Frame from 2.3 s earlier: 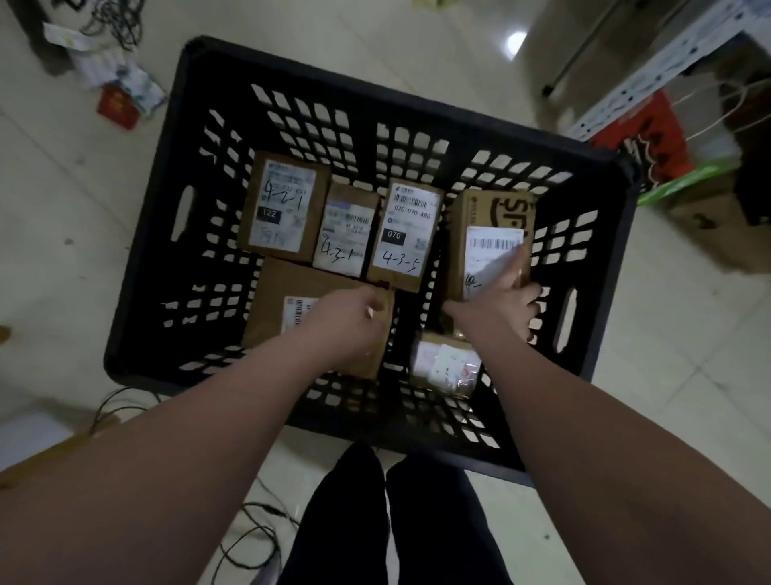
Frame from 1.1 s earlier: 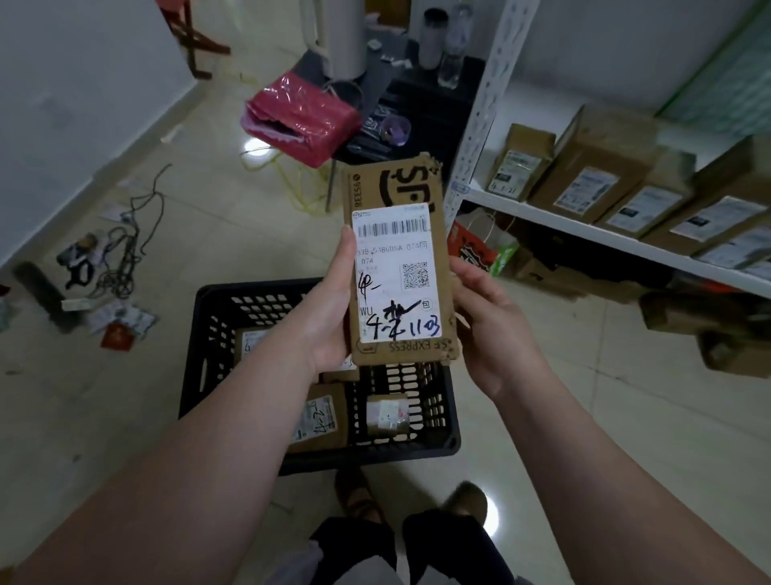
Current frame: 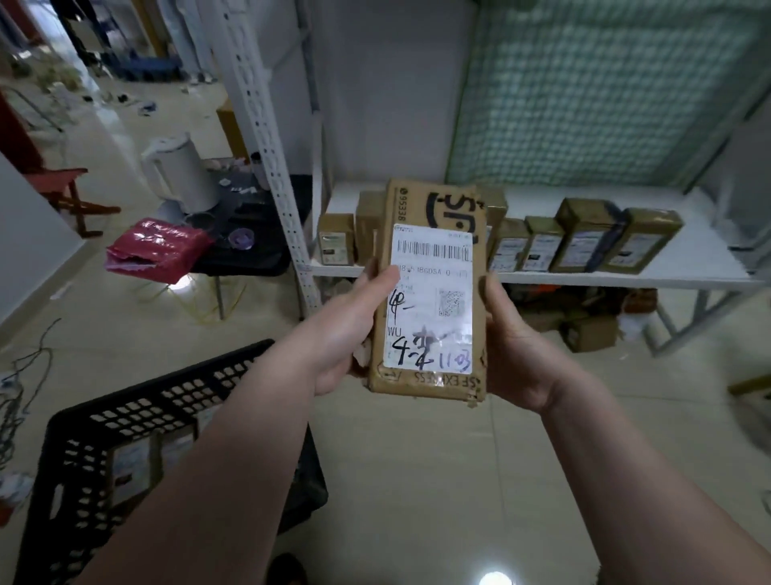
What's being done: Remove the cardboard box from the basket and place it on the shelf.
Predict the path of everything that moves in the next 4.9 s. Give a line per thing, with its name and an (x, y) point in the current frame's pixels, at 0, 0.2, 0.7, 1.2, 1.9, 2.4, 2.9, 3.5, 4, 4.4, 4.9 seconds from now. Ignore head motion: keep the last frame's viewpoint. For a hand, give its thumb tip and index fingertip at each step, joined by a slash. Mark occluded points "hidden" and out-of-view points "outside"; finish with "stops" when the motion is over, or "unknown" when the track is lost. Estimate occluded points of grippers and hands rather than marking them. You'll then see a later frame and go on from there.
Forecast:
SF Express cardboard box: (431, 289) (530, 300) (587, 242) (715, 14) outside outside outside outside outside outside outside
left hand: (404, 265)/(410, 263) (486, 280)/(475, 258) (542, 246)/(550, 225) (675, 32)/(641, 41) outside outside outside outside outside outside outside
right hand: (481, 271)/(418, 301) (541, 279)/(493, 303) (567, 227)/(637, 237) (763, 5)/(719, 35) outside outside outside outside outside outside outside

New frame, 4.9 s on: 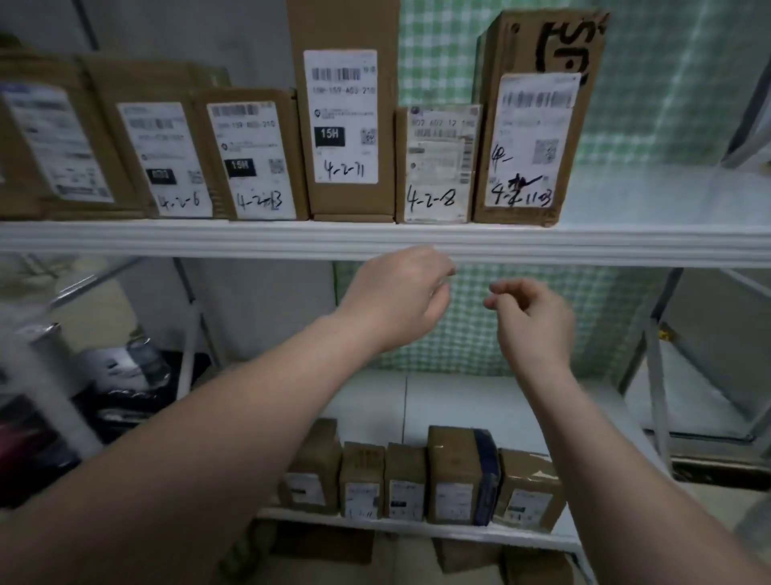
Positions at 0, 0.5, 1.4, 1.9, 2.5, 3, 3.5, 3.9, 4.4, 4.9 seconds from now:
left hand: (446, 278)/(453, 268) outside unknown
right hand: (500, 294)/(486, 283) (294, 555)/outside outside outside outside outside outside outside outside outside

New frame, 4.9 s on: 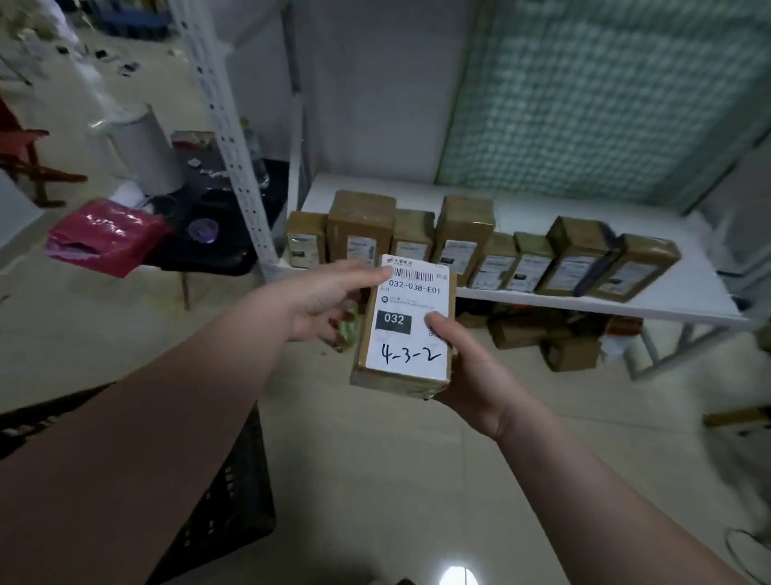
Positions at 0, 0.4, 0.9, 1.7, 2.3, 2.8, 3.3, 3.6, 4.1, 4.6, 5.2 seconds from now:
small cardboard box marked 4-3-2: (406, 328) (563, 337) (678, 303) outside outside (688, 282) (670, 286) (668, 286) (663, 282) stops
left hand: (405, 276)/(393, 276) (565, 312)/(556, 300) (685, 287)/(673, 266) outside (701, 255)/(689, 242) (655, 313)/(651, 314) (636, 319)/(637, 308) (639, 323)/(638, 314) (641, 319)/(638, 304) (640, 319)/(634, 305) (647, 319)/(637, 304)
right hand: (420, 320)/(406, 323) (575, 326)/(549, 327) (697, 286)/(681, 285) outside (762, 289)/(770, 265) (685, 296)/(689, 266) (666, 312)/(680, 291) (658, 316)/(666, 299) (650, 306)/(655, 297) (651, 305)/(655, 296) (654, 303)/(661, 293)

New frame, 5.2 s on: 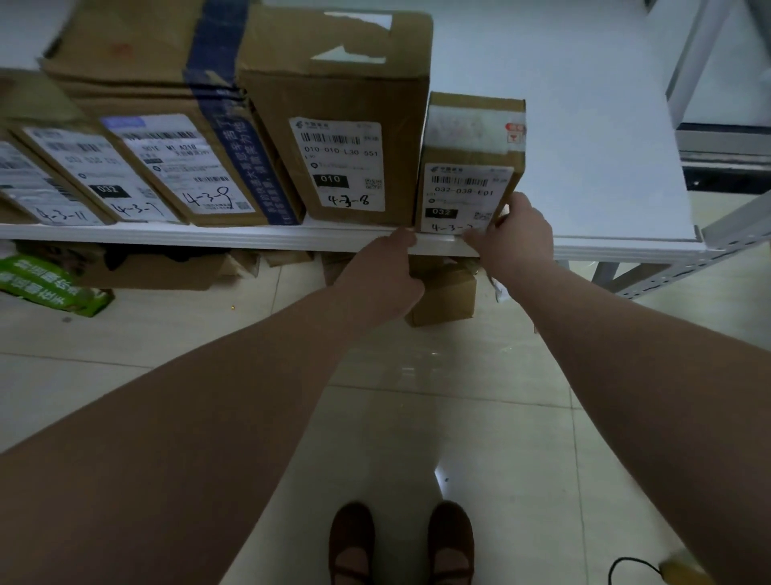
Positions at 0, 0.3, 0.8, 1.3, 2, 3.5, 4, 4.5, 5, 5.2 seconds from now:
small cardboard box marked 4-3-2: (470, 166) (475, 182) stops
left hand: (416, 275)/(413, 234) (357, 304)/(363, 292) outside unknown
right hand: (463, 225)/(498, 197) (438, 294)/(451, 290) outside unknown

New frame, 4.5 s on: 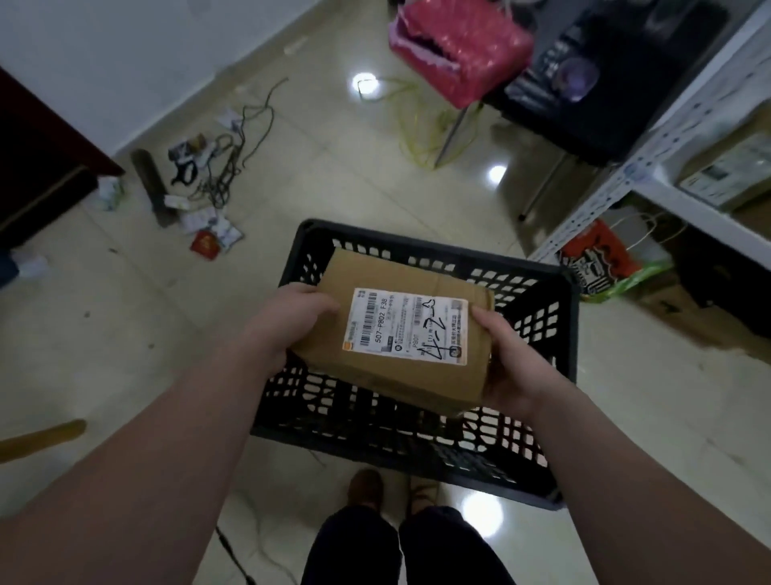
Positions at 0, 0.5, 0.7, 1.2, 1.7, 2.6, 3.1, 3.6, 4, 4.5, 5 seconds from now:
wide cardboard box with orange-logo label: (398, 329) (496, 264) (527, 272) (750, 497) hidden hidden hidden hidden hidden hidden hidden
left hand: (342, 304)/(340, 300) (489, 246)/(405, 225) (526, 302)/(439, 215) (554, 398)/(583, 315) unknown
right hand: (466, 313)/(445, 332) (615, 311)/(528, 323) (682, 356)/(535, 338) unknown

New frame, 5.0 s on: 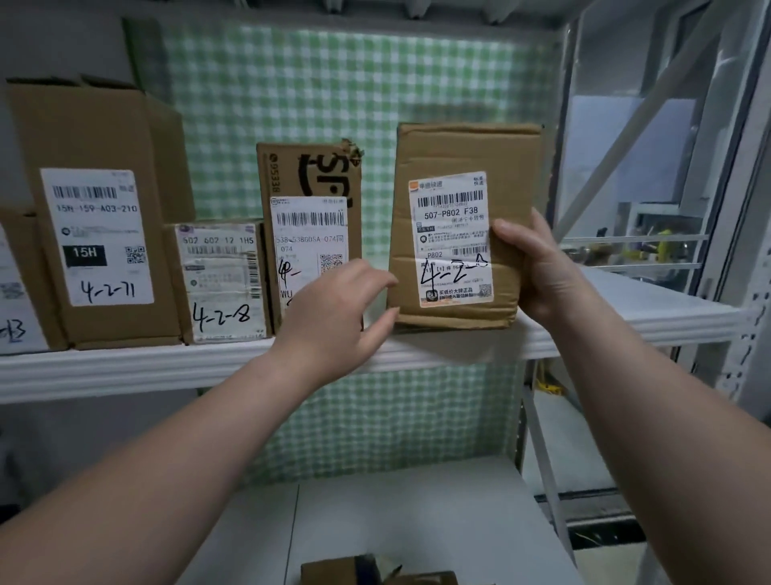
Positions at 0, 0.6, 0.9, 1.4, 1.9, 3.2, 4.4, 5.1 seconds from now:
wide cardboard box with orange-logo label: (463, 226) (476, 236) (473, 234) (443, 232) (440, 231) (368, 341) hidden hidden
left hand: (395, 305)/(390, 287) (423, 330)/(430, 284) (450, 383)/(464, 319) (437, 380)/(439, 311) (433, 379)/(438, 312) outside unknown
right hand: (484, 228)/(495, 202) (472, 243)/(462, 234) (524, 265)/(492, 276) (490, 284)/(467, 272) (484, 289)/(473, 271) outside unknown

